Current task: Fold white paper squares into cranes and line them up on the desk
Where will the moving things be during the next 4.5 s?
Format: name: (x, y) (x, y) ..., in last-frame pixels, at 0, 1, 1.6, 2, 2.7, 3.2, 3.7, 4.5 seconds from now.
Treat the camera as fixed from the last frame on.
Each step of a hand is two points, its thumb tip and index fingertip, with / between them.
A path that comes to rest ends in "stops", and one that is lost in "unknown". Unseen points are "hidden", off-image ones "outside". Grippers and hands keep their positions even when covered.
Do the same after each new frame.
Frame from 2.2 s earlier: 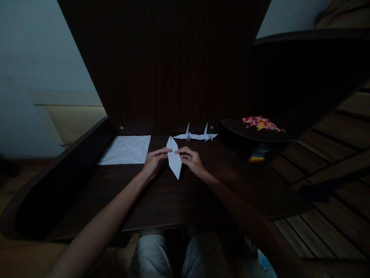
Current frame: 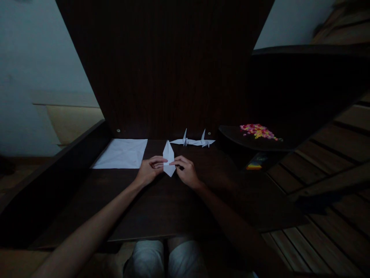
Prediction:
white paper crane: (169, 160) (168, 162) (169, 167) (167, 163) (168, 160) (168, 159) (168, 159) (164, 166)
left hand: (169, 168)/(168, 162) (168, 163)/(169, 159) (168, 166)/(169, 156) (167, 163)/(166, 155) (169, 164)/(166, 155) (168, 165)/(166, 157) (168, 166)/(168, 160) (165, 158)/(165, 165)
right hand: (174, 165)/(168, 166) (171, 162)/(172, 166) (171, 162)/(171, 166) (170, 161)/(171, 162) (171, 162)/(174, 164) (170, 163)/(172, 166) (169, 165)/(171, 169) (166, 171)/(171, 174)

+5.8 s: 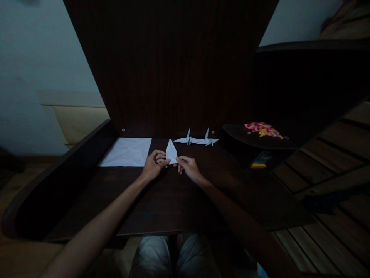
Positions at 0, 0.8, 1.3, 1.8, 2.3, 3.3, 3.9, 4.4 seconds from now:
left hand: (171, 161)/(165, 155) (171, 160)/(169, 157) (175, 163)/(173, 158) (170, 161)/(168, 151) (170, 161)/(169, 146) (172, 161)/(171, 151) (172, 161)/(170, 153) (169, 159)/(170, 159)
right hand: (176, 158)/(175, 163) (174, 163)/(176, 162) (176, 161)/(177, 161) (174, 162)/(179, 154) (173, 164)/(176, 151) (175, 160)/(175, 152) (177, 159)/(179, 150) (180, 158)/(176, 158)

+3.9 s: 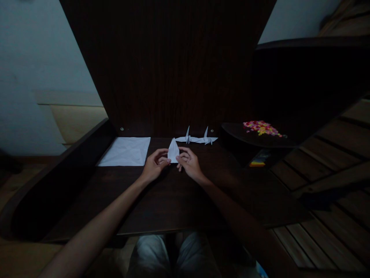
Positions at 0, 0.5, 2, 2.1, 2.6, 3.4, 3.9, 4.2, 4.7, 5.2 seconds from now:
white paper crane: (173, 152) (173, 156) (171, 159) (171, 158) (173, 155) (174, 156) (174, 157) stops
right hand: (177, 158)/(178, 149) (179, 157)/(175, 157) (174, 161)/(175, 158) (174, 161)/(176, 157) (175, 161)/(175, 163) (177, 157)/(180, 152) (177, 158)/(178, 148) (177, 159)/(177, 147) (176, 160)/(174, 157) (177, 161)/(174, 159)

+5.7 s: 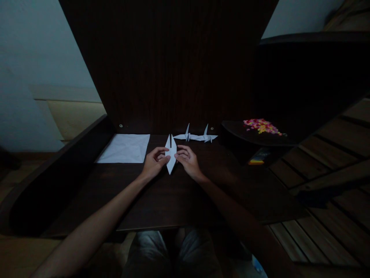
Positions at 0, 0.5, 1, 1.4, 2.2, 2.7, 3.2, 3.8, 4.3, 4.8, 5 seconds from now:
white paper crane: (171, 155) (172, 156) (171, 157) (172, 158) (174, 158) (170, 157) (173, 156) (171, 157) (175, 162) stops
left hand: (171, 158)/(169, 151) (170, 155)/(165, 149) (172, 157)/(167, 149) (172, 158)/(167, 150) (174, 160)/(172, 159) (172, 158)/(167, 161) (172, 157)/(172, 156) (171, 157)/(166, 151) (177, 164)/(177, 161) (177, 168)/(178, 163) (177, 168)/(178, 164)
right hand: (176, 156)/(177, 147) (177, 155)/(180, 147) (176, 156)/(178, 148) (174, 156)/(175, 158) (176, 157)/(178, 159) (174, 157)/(178, 155) (175, 156)/(172, 158) (174, 157)/(173, 159) (184, 151)/(182, 154) (184, 158)/(183, 152) (184, 159)/(184, 154)

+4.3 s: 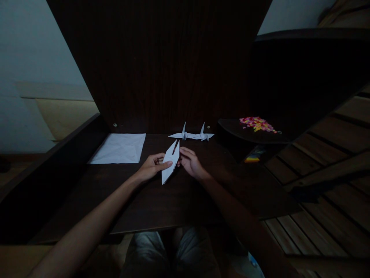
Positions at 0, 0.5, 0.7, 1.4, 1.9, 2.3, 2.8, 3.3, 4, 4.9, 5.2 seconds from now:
white paper crane: (171, 161) (170, 164) (171, 164) (168, 160) (169, 163) (169, 162) (170, 155) (169, 157) (170, 153) (174, 154) (174, 155)
left hand: (172, 164)/(173, 160) (173, 168)/(174, 163) (173, 168)/(174, 163) (172, 162)/(170, 160) (174, 164)/(172, 161) (173, 163)/(171, 160) (168, 158)/(169, 155) (169, 161)/(170, 152) (167, 159)/(161, 148) (170, 158)/(167, 155) (170, 159)/(169, 155)
right hand: (179, 151)/(178, 153) (180, 157)/(179, 151) (180, 158)/(180, 153) (181, 152)/(179, 152) (177, 153)/(183, 149) (176, 153)/(183, 148) (180, 148)/(178, 152) (172, 155)/(170, 156) (173, 154)/(176, 155) (172, 155)/(174, 160) (172, 155)/(174, 159)

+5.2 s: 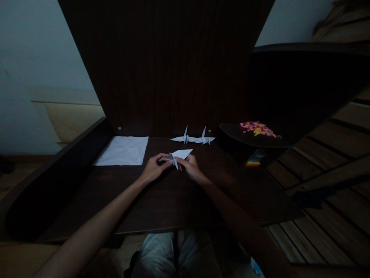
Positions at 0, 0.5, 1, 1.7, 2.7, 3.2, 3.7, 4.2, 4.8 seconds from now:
left hand: (173, 161)/(172, 158) (173, 161)/(172, 159) (175, 163)/(174, 167) stops

